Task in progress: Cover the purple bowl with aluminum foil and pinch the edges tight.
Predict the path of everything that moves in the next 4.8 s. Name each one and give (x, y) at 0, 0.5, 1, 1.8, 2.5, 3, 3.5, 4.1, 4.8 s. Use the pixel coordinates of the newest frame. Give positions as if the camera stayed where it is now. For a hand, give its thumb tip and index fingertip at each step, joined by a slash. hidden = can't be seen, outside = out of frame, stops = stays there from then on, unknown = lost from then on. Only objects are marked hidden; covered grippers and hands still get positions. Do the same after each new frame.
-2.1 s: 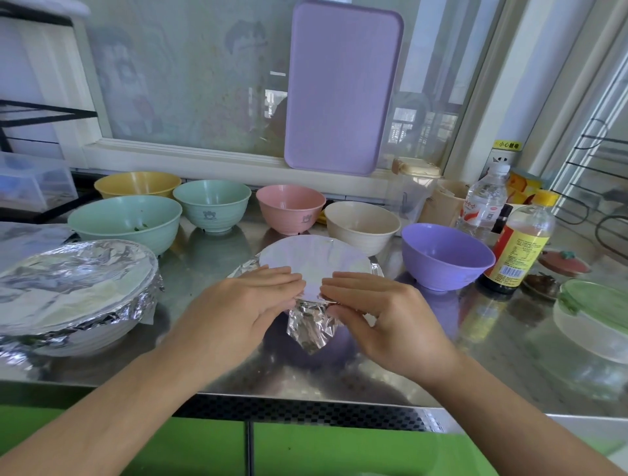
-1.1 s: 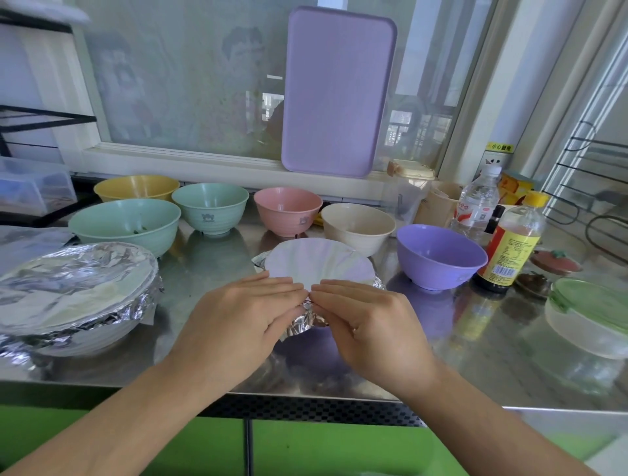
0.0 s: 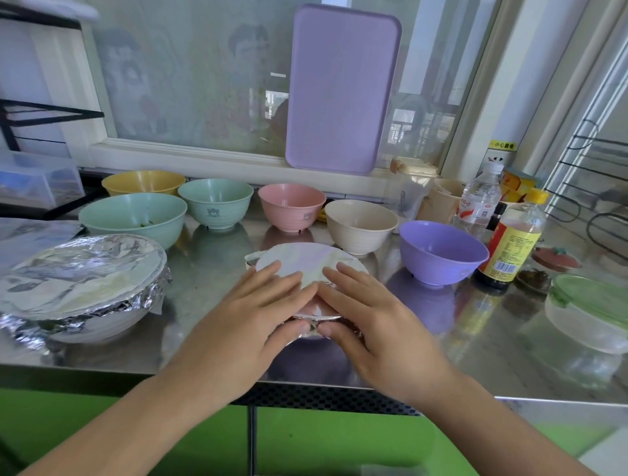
left hand: (306, 322)/(316, 282) (294, 319)/(303, 291) (294, 330)/(310, 282) (313, 320)/(316, 294) (310, 327)/(314, 290) (310, 325)/(316, 287) (310, 318)/(320, 289) (317, 319)/(319, 287) (302, 320)/(312, 285)
right hand: (324, 321)/(317, 283) (342, 319)/(327, 287) (344, 311)/(328, 290) (346, 310)/(338, 291) (345, 323)/(337, 289) (348, 304)/(342, 288) (350, 301)/(341, 291) (340, 304)/(340, 291) (357, 297)/(346, 288)

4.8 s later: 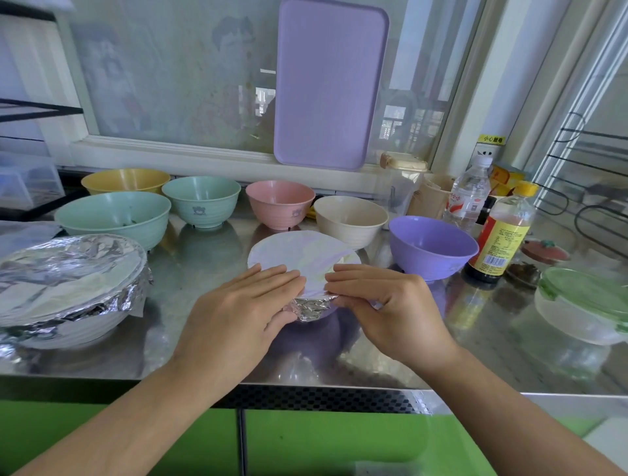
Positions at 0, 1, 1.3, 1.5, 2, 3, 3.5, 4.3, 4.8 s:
purple bowl: (307, 288) (311, 289) (308, 293) stops
left hand: (289, 319)/(298, 283) (296, 301)/(309, 293) (291, 306)/(305, 302) (290, 322)/(302, 319) (317, 310)/(301, 251) (324, 318)/(322, 293) (322, 319)/(322, 291) (325, 319)/(324, 289) (325, 318)/(327, 288)
right hand: (345, 295)/(333, 285) (335, 292)/(326, 284) (335, 293)/(323, 296) (328, 311)/(317, 310) (325, 308)/(337, 256) (351, 305)/(366, 290) (356, 332)/(339, 322) (344, 343)/(331, 322) (367, 300)/(355, 299)

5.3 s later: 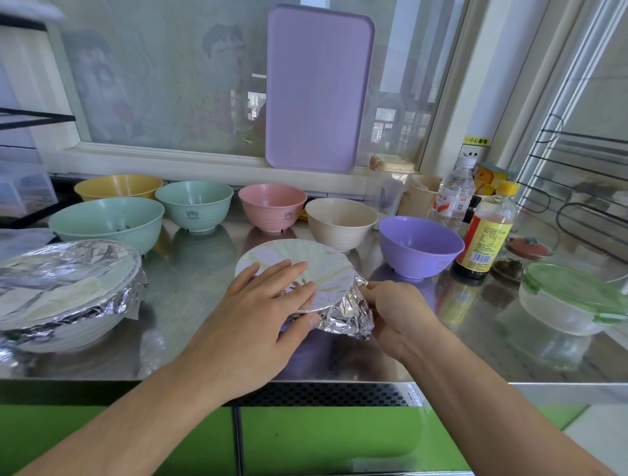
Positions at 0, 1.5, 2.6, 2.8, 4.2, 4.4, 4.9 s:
aluminum foil sheet: (295, 272) (289, 268) (288, 265) (289, 265) (278, 270) stops
purple bowl: (297, 296) (291, 292) (291, 289) (291, 289) (281, 293) stops
left hand: (312, 316)/(317, 288) (310, 309)/(314, 285) (305, 307)/(295, 274) (302, 306)/(296, 274) (308, 304)/(272, 246) (306, 304)/(273, 242) (305, 303)/(274, 238)
right hand: (353, 300)/(349, 299) (324, 305)/(335, 293) (316, 321)/(322, 281) (312, 319)/(320, 280) (334, 298)/(328, 287) (334, 297)/(324, 298) (328, 302)/(331, 292)

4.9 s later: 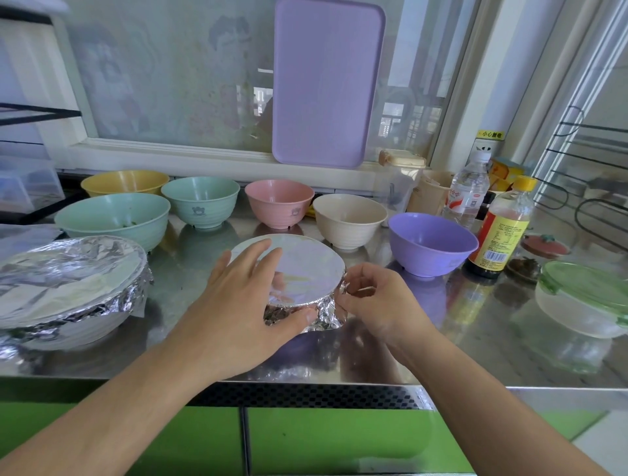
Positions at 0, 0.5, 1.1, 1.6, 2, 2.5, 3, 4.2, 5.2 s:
left hand: (315, 302)/(282, 235) (313, 307)/(281, 239) (304, 313)/(283, 250) (294, 300)/(274, 242) (310, 318)/(254, 251) (310, 321)/(236, 226) (297, 325)/(253, 242) (309, 332)/(261, 238) (275, 315)/(289, 284)
right hand: (337, 301)/(341, 291) (332, 311)/(337, 296) (326, 315)/(342, 287) (320, 294)/(320, 260) (314, 266)/(329, 236) (314, 270)/(312, 255) (336, 248)/(342, 230) (344, 254)/(322, 246) (320, 300)/(311, 273)

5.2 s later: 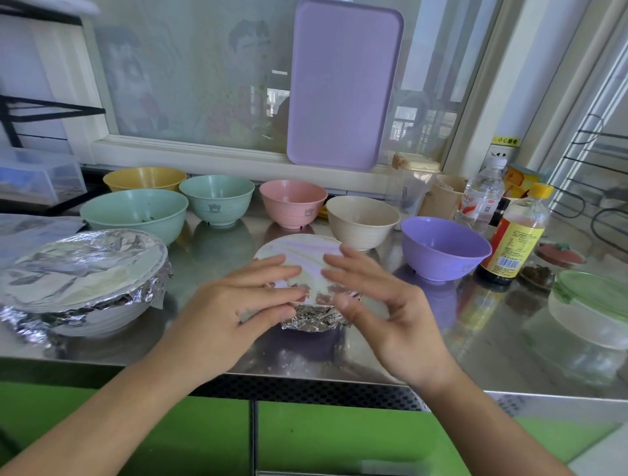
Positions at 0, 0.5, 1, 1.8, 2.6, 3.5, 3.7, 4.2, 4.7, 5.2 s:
aluminum foil sheet: (307, 267) (311, 263) (317, 262) (314, 258) (311, 257) (316, 261) (314, 262) (317, 265) (313, 263) (319, 260)
purple bowl: (307, 292) (312, 287) (316, 286) (314, 282) (312, 283) (316, 282) (314, 284) (318, 289) (316, 286) (319, 284)
left hand: (291, 311)/(305, 281) (292, 305)/(308, 276) (315, 306)/(321, 269) (287, 294)/(272, 256) (297, 309)/(284, 276) (346, 306)/(284, 246) (348, 311)/(277, 242) (320, 311)/(291, 238) (317, 297)/(321, 300) (312, 301)/(313, 298)
right hand: (336, 298)/(327, 272) (341, 298)/(326, 287) (332, 295)/(320, 285) (364, 266)/(367, 237) (369, 263)/(345, 261) (366, 238)/(337, 239) (359, 245)/(332, 244) (351, 288)/(354, 257) (350, 292)/(349, 289) (326, 294)/(324, 293)

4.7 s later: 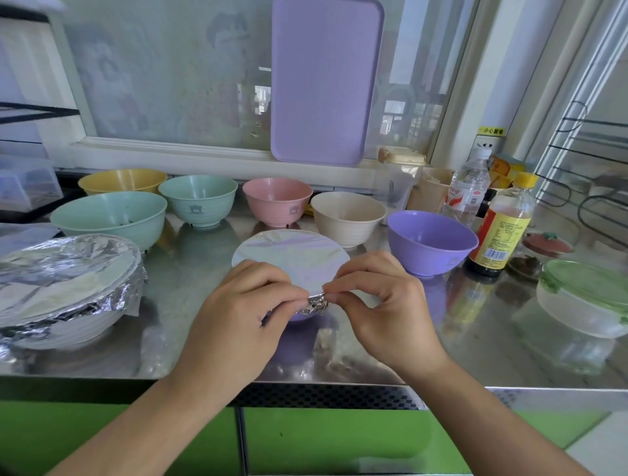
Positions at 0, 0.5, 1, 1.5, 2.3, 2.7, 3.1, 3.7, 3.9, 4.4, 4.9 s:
aluminum foil sheet: (291, 262) (297, 259) (301, 259) (312, 257) (324, 254) (322, 254) (323, 255) (329, 254) stops
purple bowl: (294, 287) (297, 284) (301, 284) (311, 283) (324, 279) (323, 279) (325, 279) (329, 280) stops
left hand: (296, 298)/(300, 300) (291, 302)/(291, 299) (289, 296)/(287, 296) (292, 295)/(294, 293) (301, 290)/(303, 282) (310, 299)/(303, 287) (317, 295)/(312, 283) (316, 285)/(316, 286) (301, 278)/(304, 282) (319, 289)/(315, 289) (325, 294)/(320, 291)
right hand: (332, 291)/(330, 287) (306, 294)/(304, 293) (311, 293)/(309, 292) (319, 289)/(316, 289) (342, 284)/(342, 283) (339, 288)/(337, 284) (345, 282)/(344, 282) (334, 282)/(331, 282) (346, 283)/(347, 282) (348, 286)/(346, 284) (334, 284)/(338, 283)

